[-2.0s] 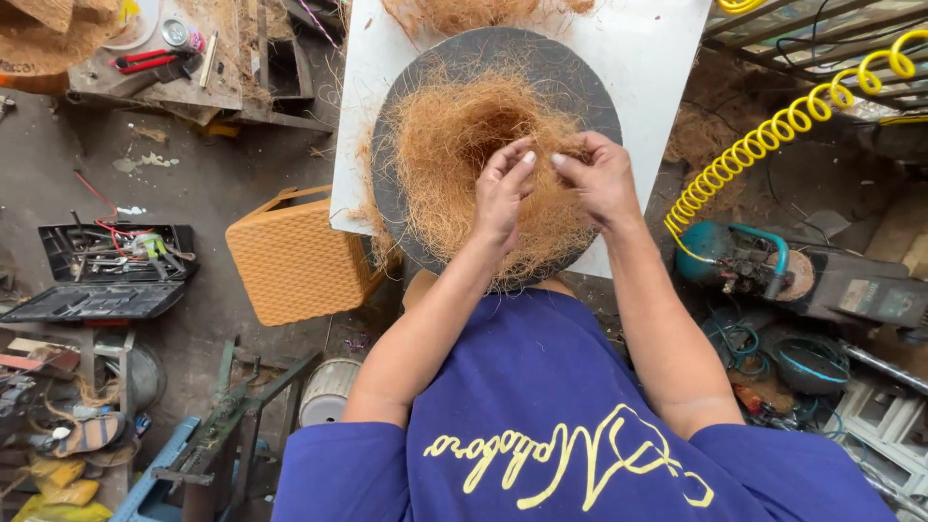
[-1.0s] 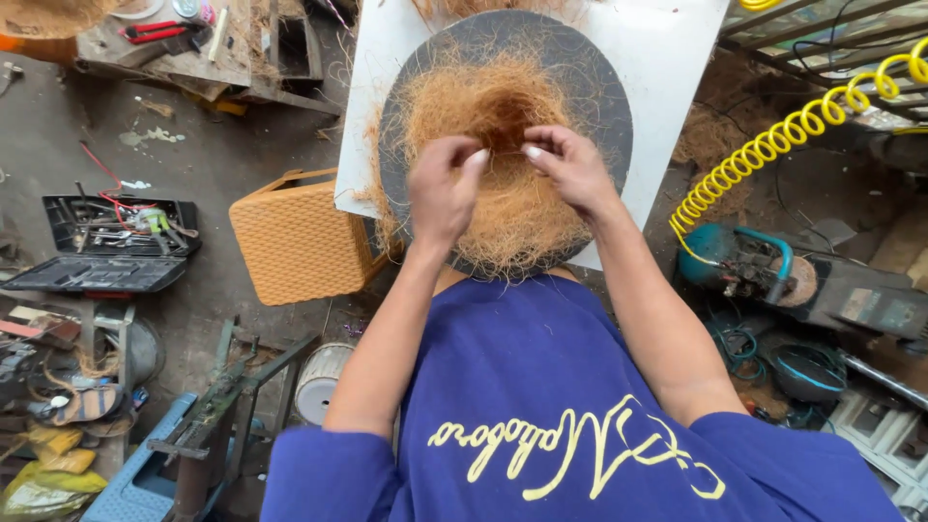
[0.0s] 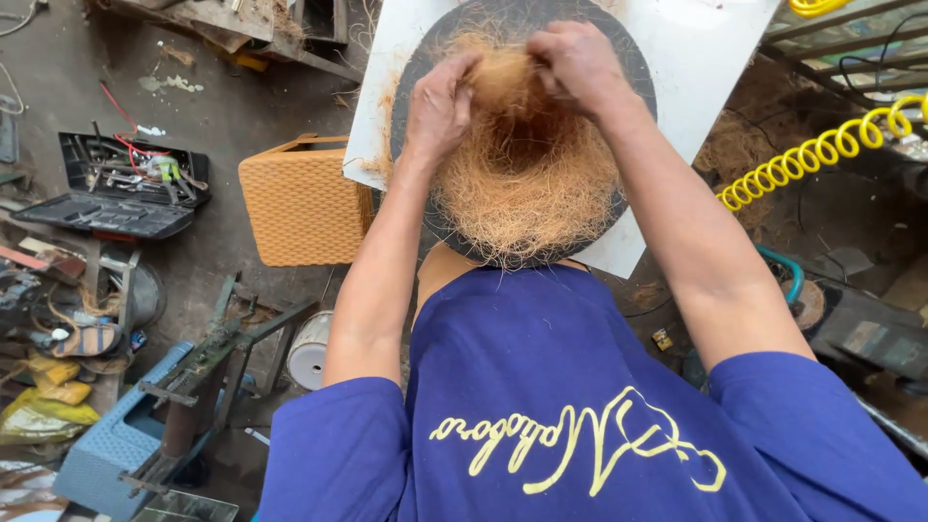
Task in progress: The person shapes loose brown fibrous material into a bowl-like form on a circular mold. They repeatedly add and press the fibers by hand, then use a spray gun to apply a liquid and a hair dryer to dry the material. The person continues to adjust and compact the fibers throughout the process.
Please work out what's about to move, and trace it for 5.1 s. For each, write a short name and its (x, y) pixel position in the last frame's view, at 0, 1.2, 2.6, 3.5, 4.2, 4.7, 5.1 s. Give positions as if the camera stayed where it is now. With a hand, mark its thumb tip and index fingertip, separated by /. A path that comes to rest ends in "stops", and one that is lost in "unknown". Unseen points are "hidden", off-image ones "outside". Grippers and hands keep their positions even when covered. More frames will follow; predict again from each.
brown coconut fiber bunch: (519, 142) (523, 142) (526, 129) (530, 133) (537, 133) stops
left hand: (468, 84)/(479, 59) (455, 140)/(419, 67) (546, 246)/(538, 178) (578, 168)/(572, 139) (552, 130)/(568, 128) (586, 208)/(584, 208) (592, 208)/(589, 209)

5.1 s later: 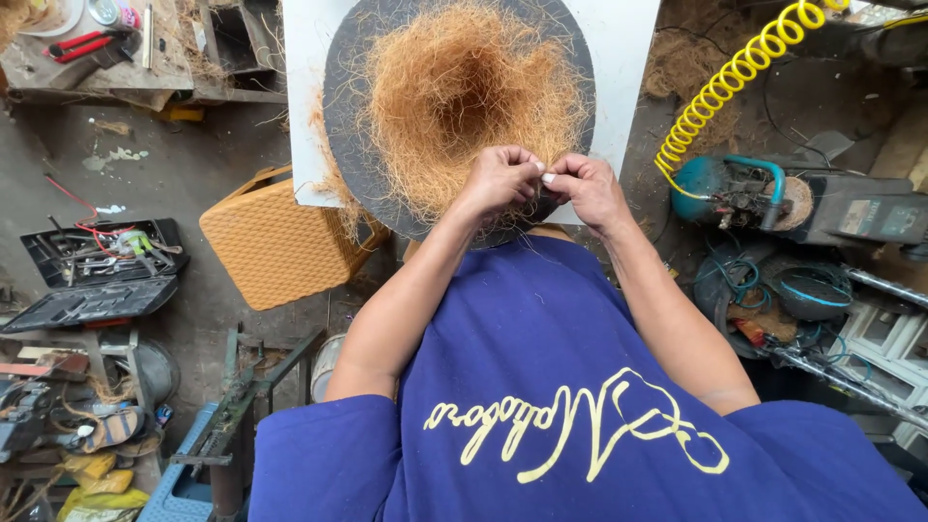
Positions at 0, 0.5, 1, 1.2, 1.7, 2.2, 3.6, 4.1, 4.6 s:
brown coconut fiber bunch: (470, 110) (468, 108) (467, 110) (466, 112) (466, 109) (468, 108) (461, 111) (463, 101) (466, 92)
left hand: (541, 168)/(539, 170) (540, 170)/(539, 172) (538, 172)/(540, 176) (536, 168)/(538, 173) (537, 164)/(541, 170) (540, 162)/(536, 172) (452, 113)/(450, 97) (439, 199)/(464, 146) (444, 171)/(443, 166)
right hand: (544, 177)/(544, 177) (542, 179)/(544, 176) (552, 168)/(549, 168) (551, 170)/(548, 169) (555, 168)/(549, 168) (558, 163)/(550, 164) (560, 84)/(559, 24) (473, 230)/(465, 173) (502, 169)/(487, 160)

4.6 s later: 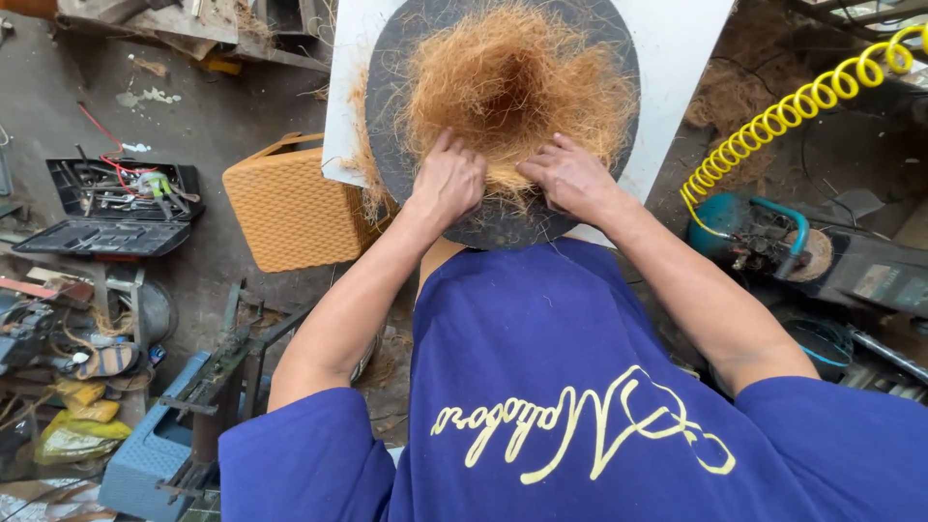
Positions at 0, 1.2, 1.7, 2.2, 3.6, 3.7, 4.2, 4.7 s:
brown coconut fiber bunch: (516, 101) (508, 126) (507, 123) (503, 115) (506, 115) (509, 115) (510, 113) (505, 121)
left hand: (480, 175)/(479, 170) (507, 62)/outside (519, 38)/(522, 50) (515, 74)/(488, 77) (491, 182)/(466, 147) (490, 186)/(461, 156) (482, 171)/(467, 170) (485, 187)/(458, 165)
right hand: (537, 184)/(524, 172) (573, 88)/(565, 55) (577, 71)/(545, 38) (575, 60)/(563, 68) (512, 166)/(510, 137) (522, 163)/(533, 140) (517, 164)/(530, 150) (494, 103)/(502, 67)

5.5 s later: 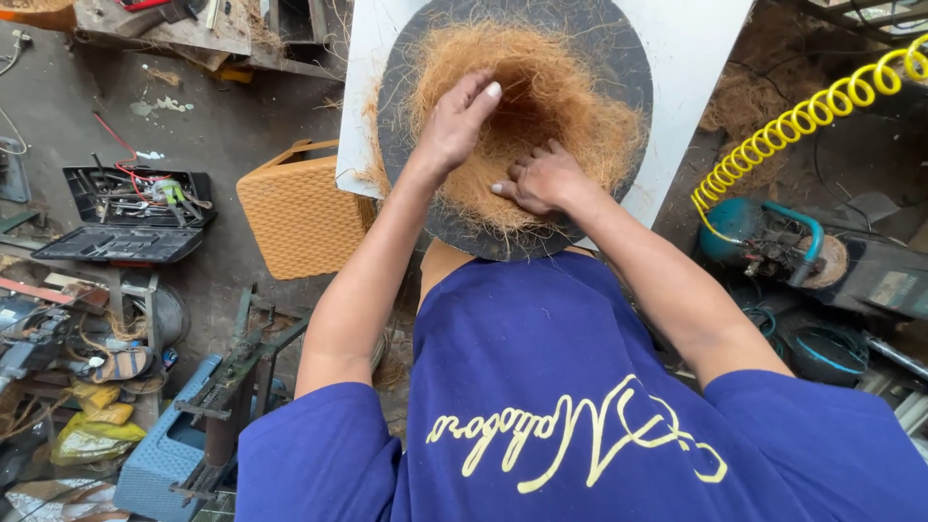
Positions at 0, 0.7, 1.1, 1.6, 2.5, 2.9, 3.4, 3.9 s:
left hand: (495, 87)/(488, 76) (436, 150)/(422, 152) (442, 171)/(433, 158) (475, 165)/(468, 141) (392, 166)/(376, 149) (505, 110)/(504, 108) (517, 83)/(497, 95) (509, 73)/(497, 75)
right hand: (489, 184)/(510, 173) (583, 139)/(582, 137) (472, 198)/(468, 156) (499, 168)/(496, 143) (675, 72)/(662, 65) (515, 97)/(517, 93) (517, 101)/(516, 83) (489, 175)/(498, 157)

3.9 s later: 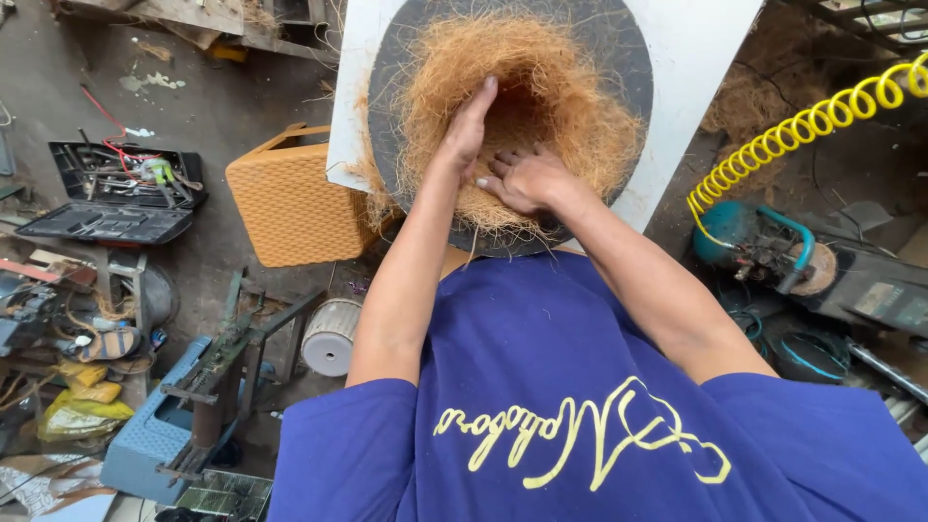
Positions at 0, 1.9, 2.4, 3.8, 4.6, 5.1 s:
brown coconut fiber bunch: (515, 120) (499, 108) (495, 105) (515, 118) (532, 133) (533, 135)
dark gray circular mold: (510, 119) (498, 106) (490, 112) (495, 124) (499, 137) (496, 137)
green spray gun with silver cup: hidden hidden (566, 201) (582, 200) (594, 199) (609, 177)
left hand: (495, 81)/(486, 80) (394, 186)/(363, 158) (389, 178)/(364, 142) (396, 189)/(370, 146) (411, 198)/(392, 158) (417, 197)/(394, 155)

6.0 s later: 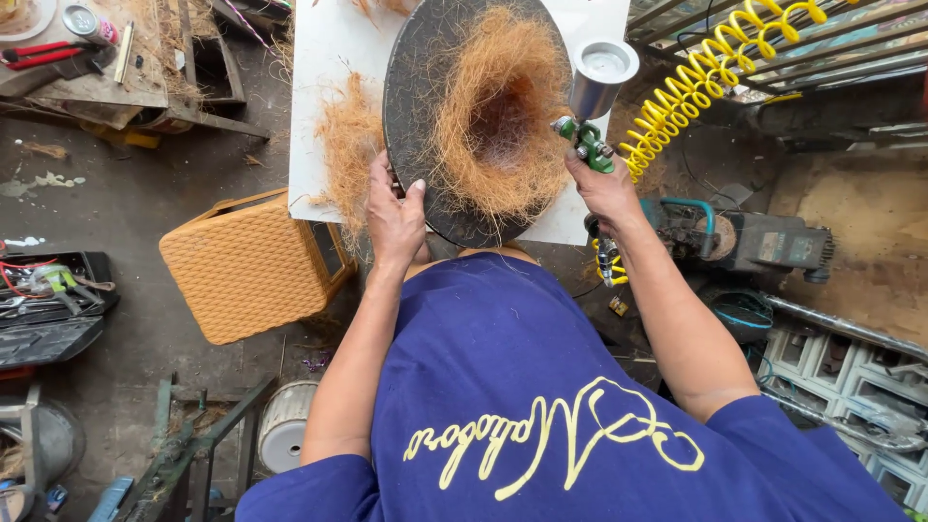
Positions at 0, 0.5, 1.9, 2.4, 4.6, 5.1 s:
brown coconut fiber bunch: (502, 116) (503, 126) (459, 113) (482, 106) (497, 95) (497, 95)
dark gray circular mold: (478, 116) (483, 120) (454, 115) (467, 109) (490, 98) (490, 98)
green spray gun with silver cup: (590, 128) (544, 147) (521, 138) (564, 126) hidden hidden
left hand: (414, 186)/(391, 151) (410, 198)/(392, 169) (367, 181)/(345, 156) (412, 196)/(386, 178) (463, 234)/(453, 254) (514, 229)/(501, 206)
right hand: (566, 151)/(577, 172) (532, 178)/(550, 192) (518, 166)/(532, 172) (550, 148)/(566, 160) unknown

